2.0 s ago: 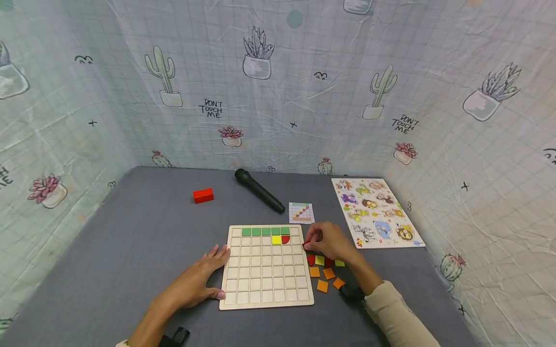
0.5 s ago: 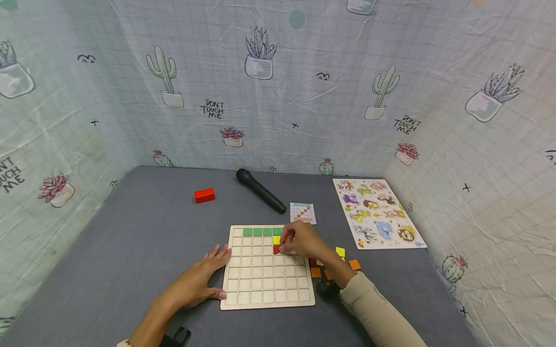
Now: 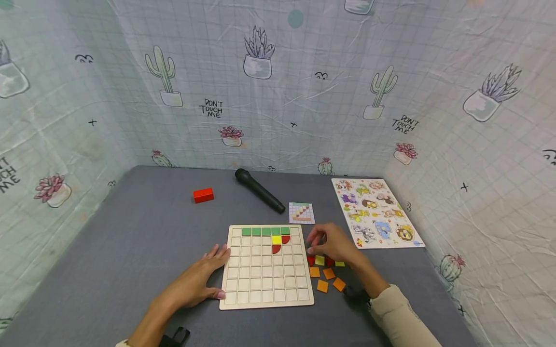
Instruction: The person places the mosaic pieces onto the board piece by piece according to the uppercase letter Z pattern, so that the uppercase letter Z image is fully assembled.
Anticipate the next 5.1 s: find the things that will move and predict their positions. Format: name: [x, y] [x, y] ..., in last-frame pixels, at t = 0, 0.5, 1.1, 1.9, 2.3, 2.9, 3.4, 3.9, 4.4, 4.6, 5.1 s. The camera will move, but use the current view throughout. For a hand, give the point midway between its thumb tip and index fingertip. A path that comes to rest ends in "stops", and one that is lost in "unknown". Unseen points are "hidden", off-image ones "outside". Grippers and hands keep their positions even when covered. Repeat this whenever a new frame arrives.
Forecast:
yellow square tile: [320, 260] [319, 260] [309, 251] [270, 249] stops
red quarter-circle tile: [311, 260] [311, 260] [311, 260] hidden hidden hidden [310, 257] [311, 253] [294, 248] [284, 252] [265, 259]
right hand: [306, 248] [318, 262] [306, 251] [270, 249] [265, 250] [287, 246] [308, 258] [309, 255] [293, 249] [283, 253] [264, 258]

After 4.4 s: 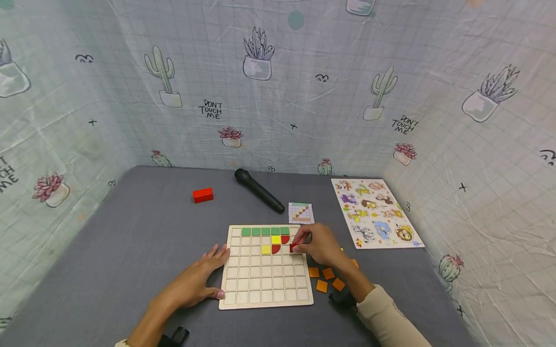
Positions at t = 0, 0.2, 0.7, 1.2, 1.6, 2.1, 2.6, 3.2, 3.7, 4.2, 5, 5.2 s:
red quarter-circle tile: [294, 248] [283, 251] [264, 258] stops
yellow square tile: [338, 251] [338, 251] [338, 251] [338, 251] [338, 251] [338, 251] [338, 251] [339, 253] [324, 250] [288, 255] [255, 259] [255, 260]
right hand: [292, 249] [282, 253] [263, 258] [262, 260] [268, 259] [303, 250] [331, 250] [338, 253] [323, 249] [288, 254] [254, 259] [253, 261]

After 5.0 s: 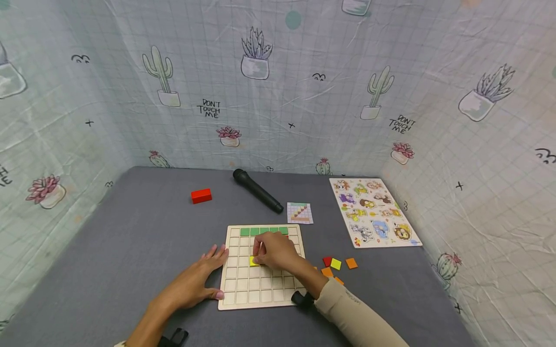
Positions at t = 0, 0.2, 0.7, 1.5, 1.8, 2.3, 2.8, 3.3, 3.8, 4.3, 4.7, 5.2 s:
red quarter-circle tile: [327, 261] [327, 261] [327, 261] hidden hidden [327, 260] [328, 258] [318, 255] [284, 264] [256, 271] stops
right hand: [253, 260] [252, 262] [251, 261] [294, 257] [315, 256] [321, 260] [323, 261] [313, 258] [283, 264] [256, 270] [252, 272] [258, 273]

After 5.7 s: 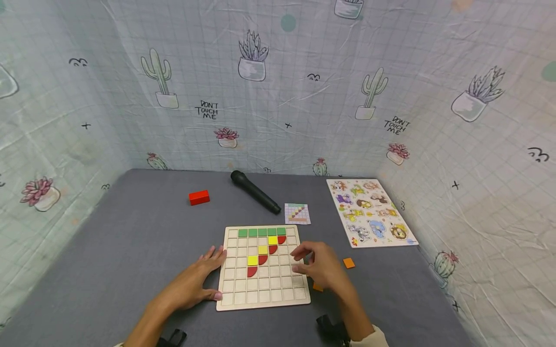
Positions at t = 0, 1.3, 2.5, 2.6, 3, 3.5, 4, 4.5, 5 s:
yellow square tile: hidden [333, 264] [318, 259] [312, 258] [283, 262] [252, 271] [239, 271] stops
right hand: [291, 263] [331, 267] [316, 258] [310, 257] [281, 261] [251, 269] [240, 272] [242, 274] [247, 273]

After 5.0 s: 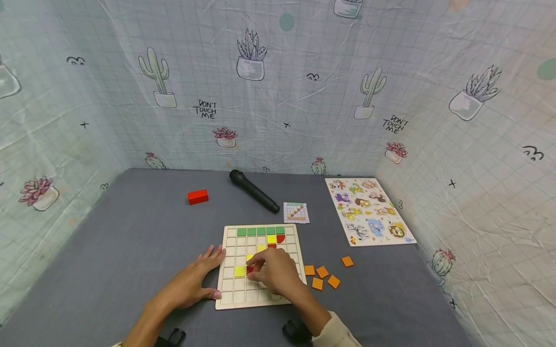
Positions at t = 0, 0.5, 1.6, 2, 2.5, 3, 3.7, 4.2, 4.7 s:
orange square tile: [309, 270] hidden [309, 270] [288, 268] [250, 280] [238, 283] stops
right hand: [246, 272] [276, 263] [305, 270] [287, 268] [250, 279] [239, 282] [254, 274] [303, 264] [320, 273]

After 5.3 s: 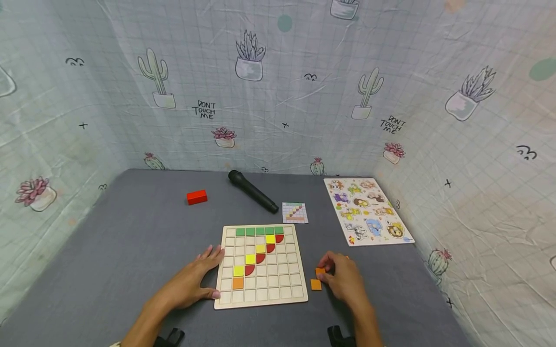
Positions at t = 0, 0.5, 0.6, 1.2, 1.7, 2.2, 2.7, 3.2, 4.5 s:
orange square tile: [321, 272] [310, 266] [303, 267] [259, 280] [249, 282] stops
orange square tile: [316, 284] [316, 284] [316, 284] [316, 284] [316, 284] [316, 284] [316, 284] [316, 284] [280, 278]
right hand: [317, 273] [305, 266] [300, 267] [258, 278] [247, 282] [253, 281] [292, 273] [313, 285] [278, 276]

